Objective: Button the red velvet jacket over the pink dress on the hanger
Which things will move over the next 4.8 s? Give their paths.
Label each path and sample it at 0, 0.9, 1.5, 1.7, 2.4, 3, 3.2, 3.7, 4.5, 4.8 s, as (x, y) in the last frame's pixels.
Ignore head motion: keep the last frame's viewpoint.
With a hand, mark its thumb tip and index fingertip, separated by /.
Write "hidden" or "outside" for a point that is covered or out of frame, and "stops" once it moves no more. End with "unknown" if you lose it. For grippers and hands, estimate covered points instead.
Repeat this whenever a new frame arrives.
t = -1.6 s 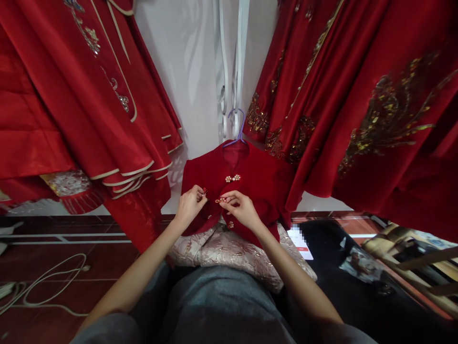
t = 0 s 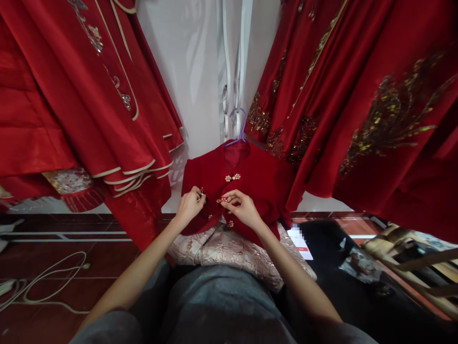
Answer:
left hand: (204, 196)/(203, 196) (210, 189)/(208, 194) (210, 196)/(208, 194) (208, 194)/(208, 192) (210, 221)/(213, 216) (212, 219)/(213, 217) (213, 213)/(213, 213) (216, 213)/(216, 214) stops
right hand: (223, 203)/(224, 198) (214, 197)/(215, 193) (213, 193)/(212, 192) (216, 195)/(212, 191) (223, 226)/(226, 221) (230, 207)/(234, 205) (225, 207)/(227, 202) (222, 211)/(217, 209) stops

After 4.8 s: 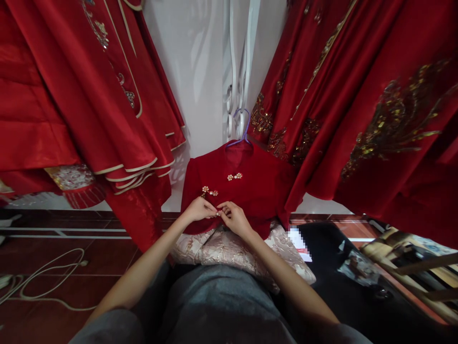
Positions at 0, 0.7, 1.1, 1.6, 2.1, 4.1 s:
left hand: (217, 214)/(218, 214) (216, 218)/(215, 215) (217, 216)/(215, 215) (211, 192)/(212, 187) (213, 195)/(215, 195) (196, 155)/(198, 165)
right hand: (220, 212)/(217, 209) (225, 215)/(226, 210) (219, 216)/(222, 214) (235, 222)/(237, 218) (231, 224)/(234, 219) (284, 158)/(286, 172)

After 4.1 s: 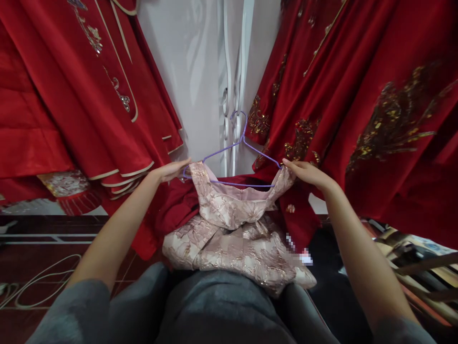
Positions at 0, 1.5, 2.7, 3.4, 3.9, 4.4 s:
red velvet jacket: (233, 183) (181, 214) stops
left hand: (193, 158)/(195, 169) (242, 199)/(239, 199) (243, 206)/(240, 208) (198, 173)/(196, 174) (179, 172)/(179, 175) (211, 162)/(211, 161)
right hand: (282, 161)/(284, 174) (285, 173)/(284, 172) (298, 170)/(296, 170) (272, 160)/(273, 159) (273, 159)/(274, 159) (272, 160)/(270, 161)

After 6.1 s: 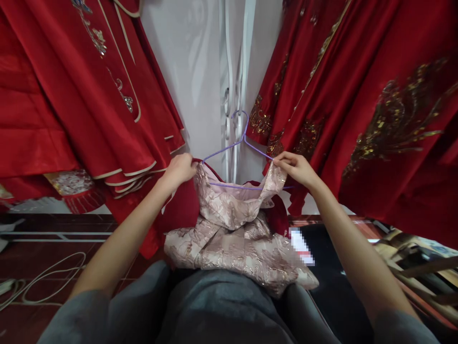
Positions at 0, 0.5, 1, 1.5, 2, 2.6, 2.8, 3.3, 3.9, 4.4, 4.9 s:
red velvet jacket: (184, 198) (227, 173) (229, 173) (235, 173) (237, 175) (237, 190) stops
pink brocade dress: (235, 235) (233, 253) stops
left hand: (195, 164)/(194, 166) (226, 156)/(224, 154) (220, 162)/(224, 160) (219, 159)/(223, 157) (219, 162)/(222, 159) (220, 164)/(222, 160) (225, 176)/(221, 168) (230, 186)/(223, 181) (231, 189)/(232, 185) (237, 183)/(236, 184) (237, 187)/(236, 189)
right hand: (274, 162)/(274, 165) (277, 143)/(266, 167) (257, 154)/(257, 162) (293, 161)/(290, 154) (292, 179)/(293, 169) (236, 183)/(244, 170) (238, 188)/(253, 177) (242, 189)/(240, 184) (240, 183)/(239, 180) (242, 180)/(241, 177) (239, 184)/(239, 175)

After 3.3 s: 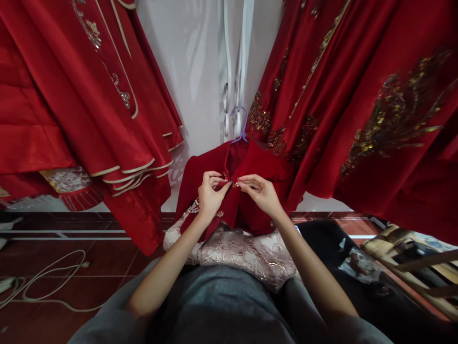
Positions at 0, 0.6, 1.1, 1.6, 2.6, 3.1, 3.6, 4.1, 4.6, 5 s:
left hand: (230, 183)/(222, 177) (230, 186)/(231, 181) (236, 179)/(235, 181) (236, 183)/(235, 186) (232, 180)/(236, 186) (213, 197)/(207, 191) (211, 187)/(208, 188) (212, 194)/(210, 190) (209, 207)/(208, 201) (213, 222)/(214, 217)
right hand: (241, 185)/(239, 181) (239, 180)/(238, 177) (241, 176)/(240, 173) (238, 180)/(238, 171) (271, 191)/(271, 182) (233, 212)/(226, 203) (213, 192)/(212, 186) (214, 191)/(210, 189) (225, 201)/(225, 201) (223, 223)/(227, 218)

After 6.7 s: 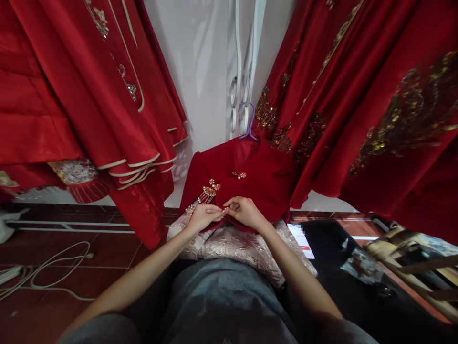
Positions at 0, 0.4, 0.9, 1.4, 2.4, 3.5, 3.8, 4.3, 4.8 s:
red velvet jacket: (240, 184) (240, 185) (240, 184) (241, 185) (240, 186) (241, 185) (241, 186) (240, 167) (239, 171)
left hand: (226, 214)/(223, 212) (216, 211)/(214, 206) (229, 219)/(223, 216) (221, 201)/(219, 200) (226, 182)/(227, 177) (239, 175)/(241, 177) (239, 174)/(239, 175) (202, 159)/(203, 140) unknown
right hand: (227, 211)/(223, 207) (234, 209)/(232, 202) (230, 216)/(232, 210) (235, 215)/(235, 212) (247, 220)/(248, 216) (249, 208)/(246, 204) (253, 168)/(248, 166) (265, 155)/(281, 157) (284, 150)/(289, 166)

